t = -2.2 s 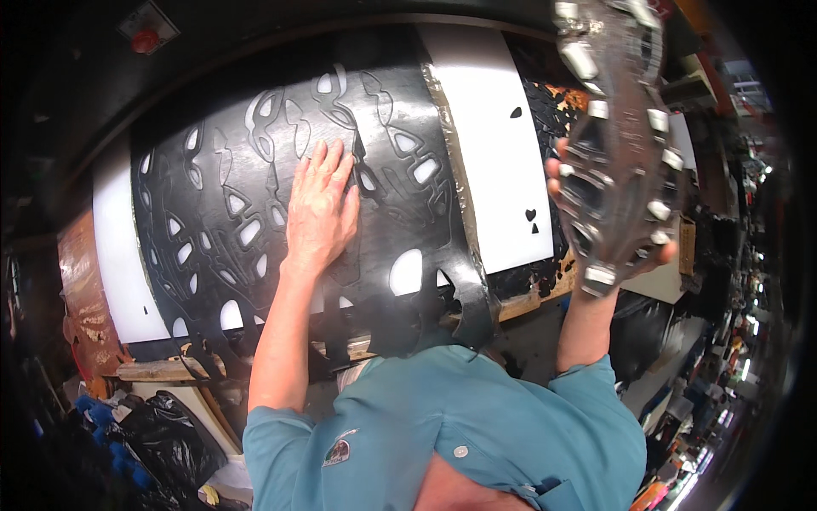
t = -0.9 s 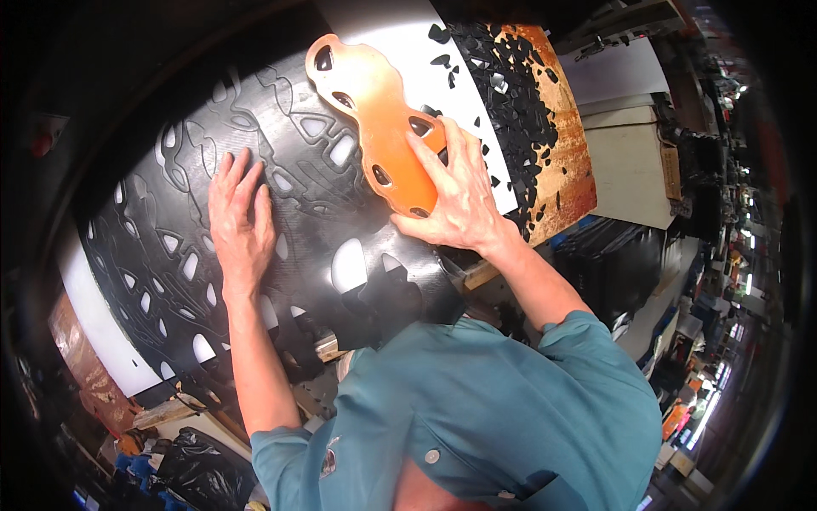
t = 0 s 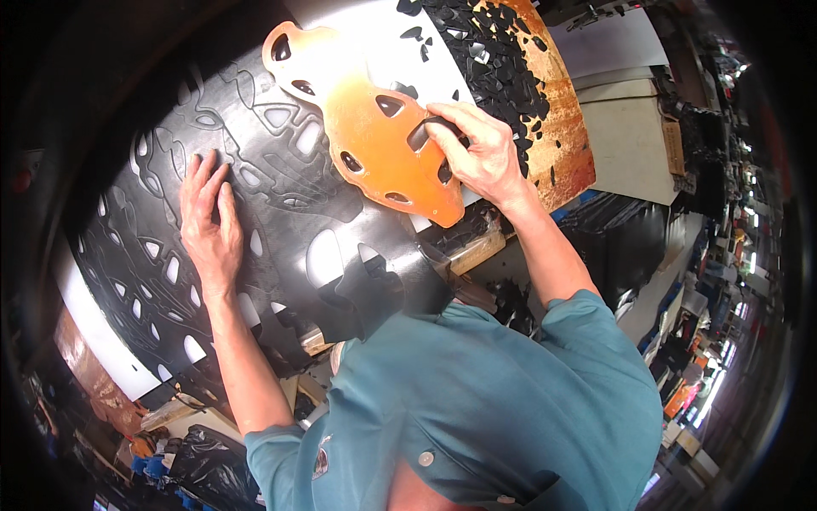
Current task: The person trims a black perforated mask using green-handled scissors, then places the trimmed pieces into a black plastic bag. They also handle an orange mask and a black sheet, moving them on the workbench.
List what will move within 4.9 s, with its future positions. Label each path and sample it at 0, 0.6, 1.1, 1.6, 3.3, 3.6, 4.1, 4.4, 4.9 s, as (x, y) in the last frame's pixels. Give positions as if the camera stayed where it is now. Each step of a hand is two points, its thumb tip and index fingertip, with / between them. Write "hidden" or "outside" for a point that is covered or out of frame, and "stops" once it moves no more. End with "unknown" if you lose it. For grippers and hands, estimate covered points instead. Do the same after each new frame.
orange cutting die: (370, 128) (353, 111) (511, 87) (492, 91) (350, 119) stops
bunch of black perforated cutouts: hidden hidden hidden hidden (126, 307) (111, 308) (116, 246) (183, 64) (171, 257)
left hand: (224, 187)/(225, 165) (222, 188)/(224, 166) (443, 143)/(402, 87) (334, 180)/(322, 144) (138, 313)/(126, 310) (132, 322)/(130, 316) (119, 344)/(126, 336) (117, 353)/(121, 338) (169, 332)/(181, 327)
right hand: (439, 129)/(438, 104) (382, 203)/(390, 108) (532, 187)/(517, 101) (515, 186)/(509, 104) (128, 310)/(137, 308) (129, 318)/(132, 313) (119, 221)/(124, 227) (200, 27)/(196, 30) (223, 308)/(190, 304)

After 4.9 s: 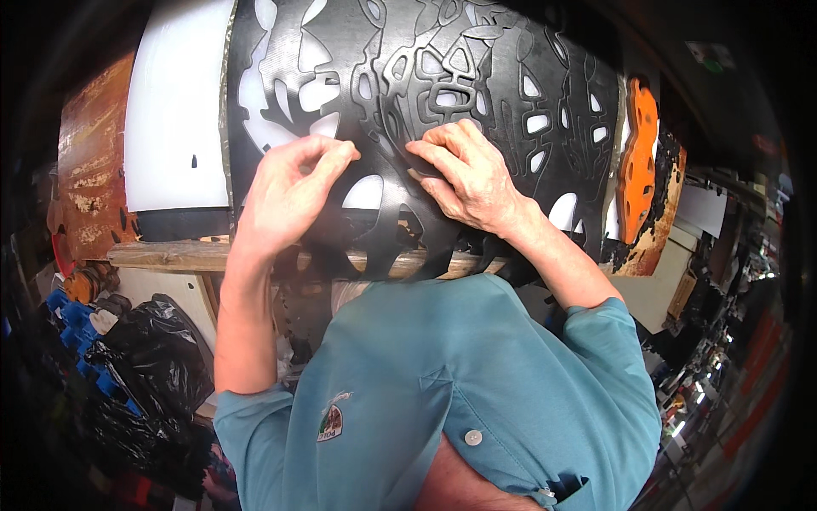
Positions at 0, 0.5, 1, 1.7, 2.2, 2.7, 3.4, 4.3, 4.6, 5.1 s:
bunch of black perforated cutouts: (434, 89) (442, 79) (450, 90) (531, 68) (589, 109) (536, 112) (542, 102) (558, 110) (724, 187) (593, 130)
black scrap strip: hidden hidden hidden (334, 36) (344, 33) (410, 102) stops
black scrap strip: hidden hidden hidden hidden hidden hidden hidden (490, 67) (404, 5) (492, 53)
left hand: (345, 151)/(345, 159) (354, 107)/(376, 118) (406, 145)/(378, 125) (273, 70)/(286, 84) (302, 131)/(259, 99) (456, 158)/(455, 167) (461, 145)/(455, 136) (449, 63)/(435, 79) (306, 29)/(310, 47) (546, 153)/(527, 157)
right hand: (428, 180)/(415, 146) (416, 179)/(423, 133) (487, 113)/(465, 110) (599, 90)/(582, 88) (596, 144)/(600, 134) (516, 181)/(520, 163) (560, 163)/(550, 156) (610, 136)/(591, 127) (758, 230)/(753, 214) (573, 177)/(583, 167)

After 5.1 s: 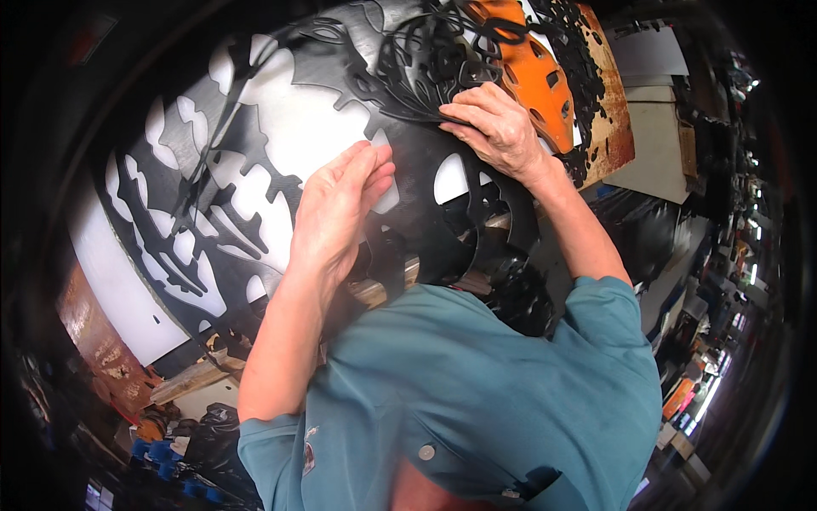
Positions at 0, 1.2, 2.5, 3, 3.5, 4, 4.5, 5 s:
bunch of black perforated cutouts: (434, 64) (461, 41) (385, 62) (382, 79) (368, 76) (358, 74) (371, 83) (366, 84)
large black die-cut sheet: (306, 172) (326, 159) (265, 173) stops
left hand: (371, 141)/(379, 146) (375, 134)/(382, 125) (393, 107)/(367, 107) (360, 125)/(357, 109) (368, 143)/(343, 142) (352, 142)/(344, 140) (339, 136)/(340, 149) (330, 121)/(330, 139)
right hand: (449, 126)/(448, 110) (510, 57)/(495, 63) (408, 74)/(386, 97) (388, 98)/(386, 101) (378, 115)/(379, 113) (365, 123)/(371, 121) (391, 103)/(375, 112) (375, 117)/(368, 122)

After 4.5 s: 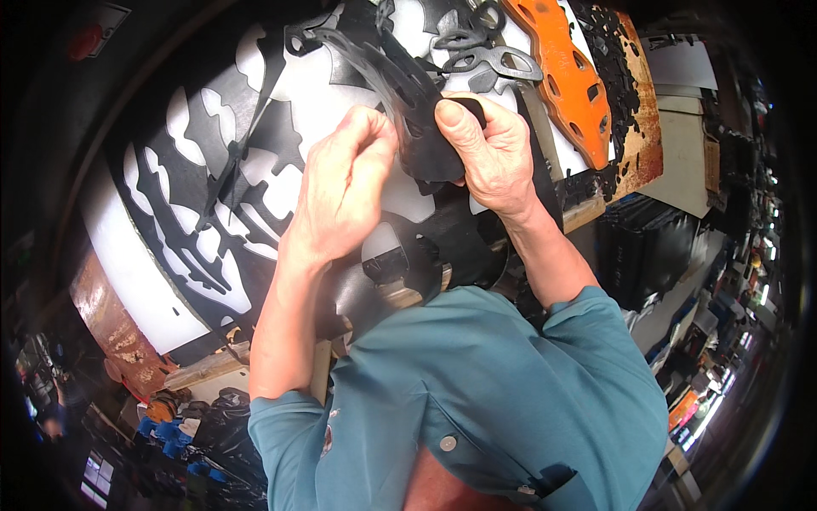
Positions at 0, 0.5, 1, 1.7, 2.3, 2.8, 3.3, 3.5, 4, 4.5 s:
bunch of black perforated cutouts: (415, 89) (410, 89) (437, 81) (415, 90) (397, 92) (404, 108) (515, 107) (481, 117) (471, 133) (449, 111)
left hand: (379, 142)/(379, 156) (369, 125)/(368, 143) (287, 108)/(291, 116) (422, 166)/(411, 152) (394, 158)/(386, 152) (330, 146)/(329, 143) (261, 137)/(240, 120) (419, 183)/(409, 127) (455, 194)/(437, 137) (449, 192)/(442, 159)
right hand: (438, 115)/(418, 121) (421, 128)/(411, 131) (499, 87)/(472, 102) (447, 120)/(427, 131) (413, 140)/(411, 131) (441, 140)/(439, 132) (562, 139)/(565, 124) (498, 172)/(502, 142) (480, 195)/(474, 169) (470, 190)/(456, 178)

